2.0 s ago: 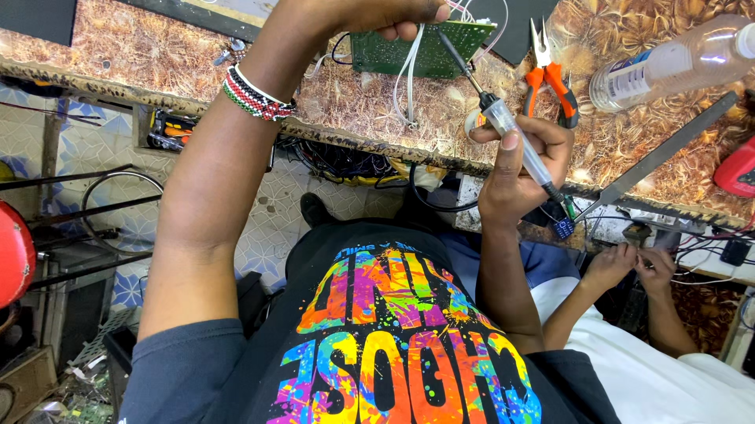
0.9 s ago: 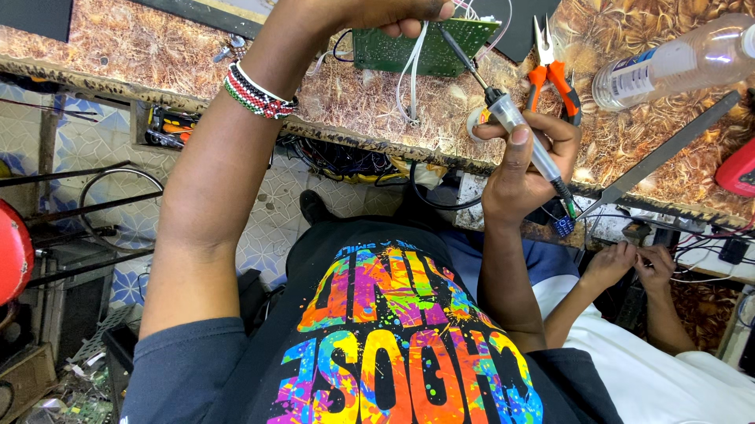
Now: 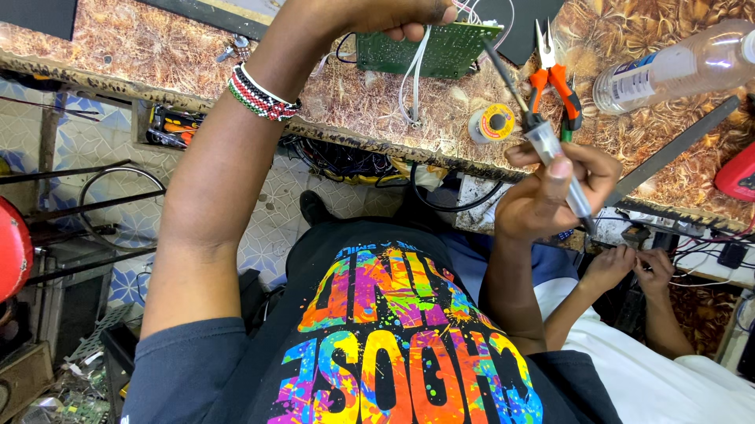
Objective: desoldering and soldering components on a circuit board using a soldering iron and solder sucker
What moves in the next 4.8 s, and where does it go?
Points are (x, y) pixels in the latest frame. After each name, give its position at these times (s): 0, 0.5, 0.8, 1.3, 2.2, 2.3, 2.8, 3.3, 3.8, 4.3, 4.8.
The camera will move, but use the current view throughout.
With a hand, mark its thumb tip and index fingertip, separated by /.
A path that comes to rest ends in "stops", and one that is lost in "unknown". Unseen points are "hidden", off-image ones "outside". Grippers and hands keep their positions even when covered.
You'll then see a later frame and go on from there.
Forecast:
soldering iron with clear handle: (544, 141) (565, 66) (541, 106) (511, 159) (506, 162) (505, 162) (491, 170) (540, 153) (506, 102) (541, 112) (561, 120)
green circuit board with gold heatsink: (425, 51) (456, 63) (429, 90) (413, 112) (410, 115) (408, 116) (411, 126) (401, 115) stops
potentiometer with wire leads: hidden hidden (435, 38) (435, 38) (415, 38) (414, 39) (435, 61) (432, 124) (440, 148) (466, 151) (484, 165)
left hand: (450, 15)/(440, 14) (449, 50)/(440, 69) (431, 115)/(438, 112) (402, 87)/(395, 77) (404, 36)/(406, 35) (396, 33)/(400, 38) (375, 63)/(382, 65) (377, 132)/(386, 128) (396, 159)/(405, 153) (367, 132)/(366, 123) (367, 146)/(369, 139)
right hand: (561, 166)/(569, 154) (464, 94)/(516, 73) (458, 119)/(496, 114) (438, 165)/(472, 167) (434, 169)/(469, 167) (433, 169)/(467, 169) (429, 177)/(455, 170) (462, 176)/(495, 171) (446, 152)/(485, 133) (476, 149)/(521, 135) (491, 172)/(545, 160)

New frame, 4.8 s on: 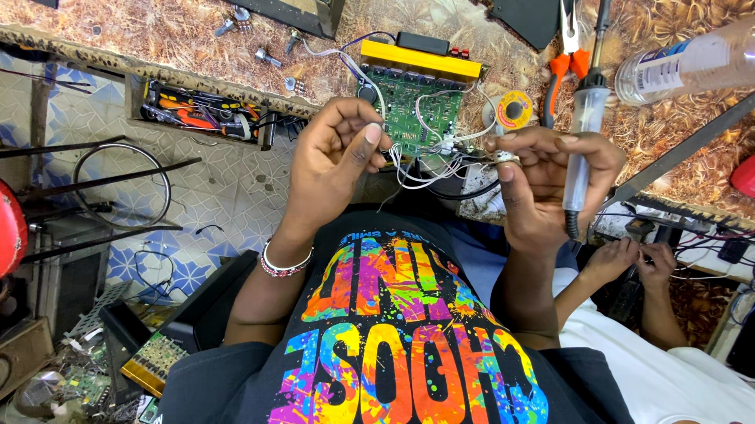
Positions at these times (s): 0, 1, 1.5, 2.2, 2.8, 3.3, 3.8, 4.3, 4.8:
soldering iron with clear handle: (590, 108) (599, 73) (594, 49) (577, 37) (581, 31) (573, 35) (558, 58) (578, 45) (579, 38)
potentiometer with wire leads: (504, 157) (502, 116) (495, 96) (488, 84) (494, 85) (479, 102) (477, 110) (494, 108) (498, 101)
left hand: (375, 130)/(377, 122) (365, 132)/(378, 119) (361, 133)/(363, 119) (363, 137)/(369, 127) (332, 122)/(345, 115) (421, 142)/(423, 104) (441, 146)/(446, 133) (419, 165)/(417, 166) (384, 181)/(385, 174)
right hand: (508, 162)/(568, 152) (509, 121)/(567, 116) (507, 107)/(555, 93) (500, 89)/(541, 76) (507, 87)/(558, 69) (494, 105)/(551, 81) (470, 120)/(520, 100) (500, 107)/(550, 87) (506, 104)/(550, 80)

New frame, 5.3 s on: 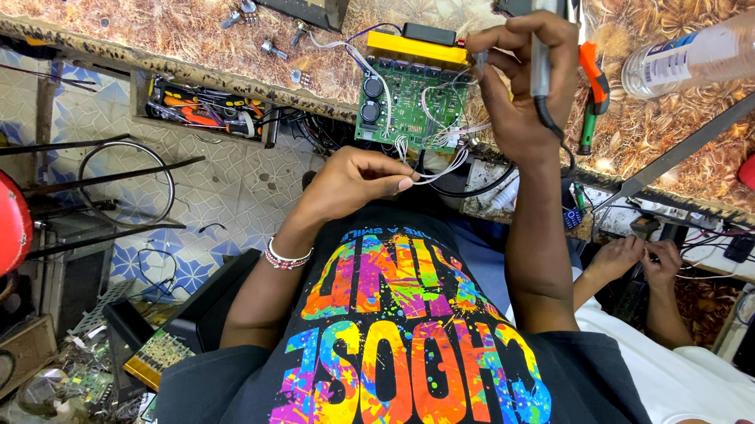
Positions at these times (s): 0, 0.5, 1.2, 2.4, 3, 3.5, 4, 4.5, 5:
soldering iron with clear handle: (546, 14) (565, 57) (496, 156) (567, 120) (568, 121) (558, 134) (563, 133) (566, 129) (572, 129)
green circuit board with gold heatsink: (420, 92) (420, 92) (422, 90) (458, 91) (459, 91) (452, 85) (475, 82) (501, 82) (476, 83)
potentiometer with wire leads: (480, 59) (442, 24) stops
left hand: (409, 182)/(415, 177) (414, 141)/(416, 136) (416, 142)/(421, 131) (439, 108)/(449, 97) (441, 115)/(449, 101) (448, 131)/(458, 120) (456, 130)/(464, 118) (460, 123)/(470, 115) (455, 126)/(464, 114)
right hand: (481, 58)/(515, 30) (498, 86)/(513, 75) (445, 147)/(457, 161) (484, 131)/(517, 134) (482, 132)/(522, 134) (475, 140)/(515, 144) (480, 139)/(518, 141) (494, 143)/(526, 139) (489, 139)/(529, 138)

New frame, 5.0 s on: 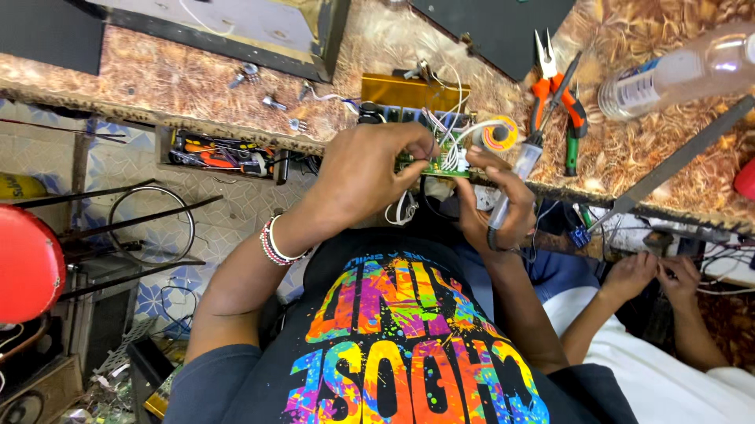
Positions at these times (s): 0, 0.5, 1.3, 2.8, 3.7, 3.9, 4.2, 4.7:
soldering iron with clear handle: (526, 161) (527, 161) (525, 157) (532, 156) (561, 109) (624, 147) (654, 209) (539, 227)
green circuit board with gold heatsink: (421, 132) (419, 138) (437, 127) (432, 128) (461, 110) (467, 103) stops
left hand: (422, 164)/(429, 153) (420, 170)/(427, 158) (440, 165)/(439, 158) (437, 161)/(437, 161) (455, 123)/(461, 120) (457, 112)/(462, 113) (456, 102)/(461, 104) (460, 89)/(459, 93)
right hand: (455, 173)/(487, 171) (454, 178)/(490, 173) (460, 174)/(496, 161) (466, 174)/(498, 166) (480, 139)/(536, 113) (584, 189)/(591, 151) (675, 266)/(667, 204) (548, 246)/(544, 222)

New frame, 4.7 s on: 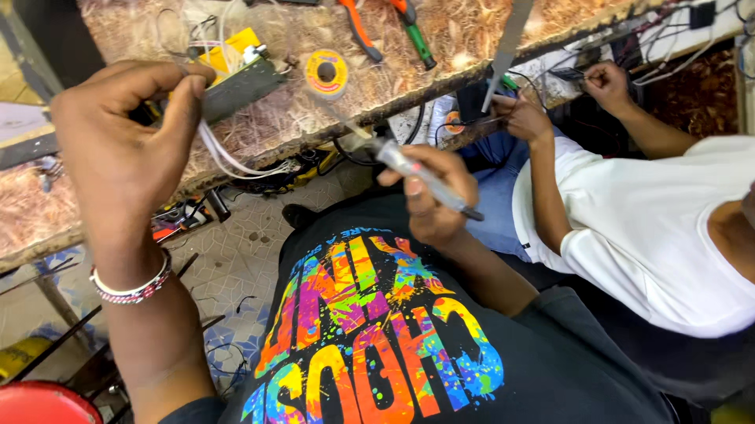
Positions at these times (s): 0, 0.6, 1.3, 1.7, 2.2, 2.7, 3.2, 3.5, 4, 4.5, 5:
soldering iron with clear handle: (398, 160) (426, 134) (426, 130) (426, 129) (351, 151) (321, 147) (321, 142) (319, 143) (362, 151) (297, 143) (297, 118)
green circuit board with gold heatsink: (230, 85) (206, 85) (205, 82) (203, 81) (198, 90) (198, 89) (196, 90) (195, 89) (196, 90) (188, 104) (199, 141)
left hand: (200, 71)/(206, 75) (179, 67)/(186, 77) (178, 62)/(182, 81) (177, 66)/(183, 77) (168, 69)/(180, 88) (174, 65)/(137, 111) (167, 67)/(170, 95) (167, 68)/(176, 83) (169, 67)/(171, 100) (184, 107)/(192, 101) (230, 166)/(241, 151)
right hand: (411, 179)/(405, 149) (444, 135)/(437, 126) (443, 132)/(437, 123) (443, 131)/(437, 122) (365, 168)/(378, 144) (333, 167)/(345, 138) (332, 160)/(348, 132) (333, 158)/(344, 131) (381, 170)/(389, 139) (290, 174)/(271, 174) (271, 151)/(267, 147)

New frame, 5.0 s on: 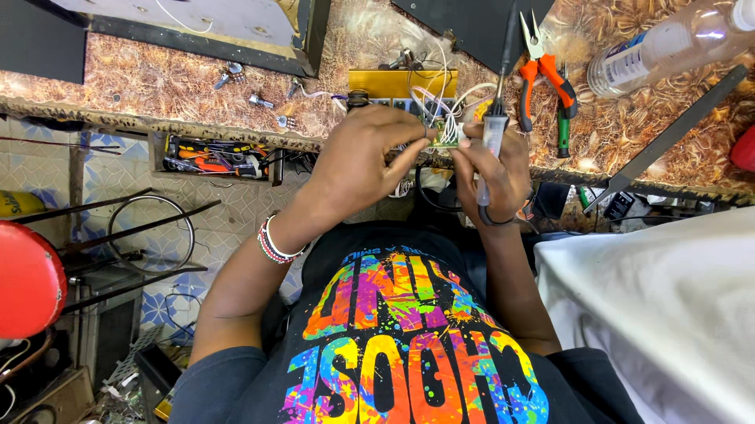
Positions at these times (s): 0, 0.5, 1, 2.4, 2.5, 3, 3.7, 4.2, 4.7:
soldering iron with clear handle: (493, 134) (480, 167) (477, 172) (478, 167) stops
green circuit board with gold heatsink: (413, 113) (411, 131) (413, 141) (400, 139) (399, 139) (410, 130) stops
left hand: (427, 141)/(435, 136) (422, 159)/(420, 152) (425, 122)/(418, 112) (409, 94)/(421, 53) (410, 91)/(421, 71) (427, 137)/(424, 134) (418, 151)/(416, 150) stops
right hand: (451, 147)/(458, 142) (443, 170)/(452, 172) (442, 178)/(453, 179) (442, 175)/(453, 176) (442, 175)/(452, 175) stops

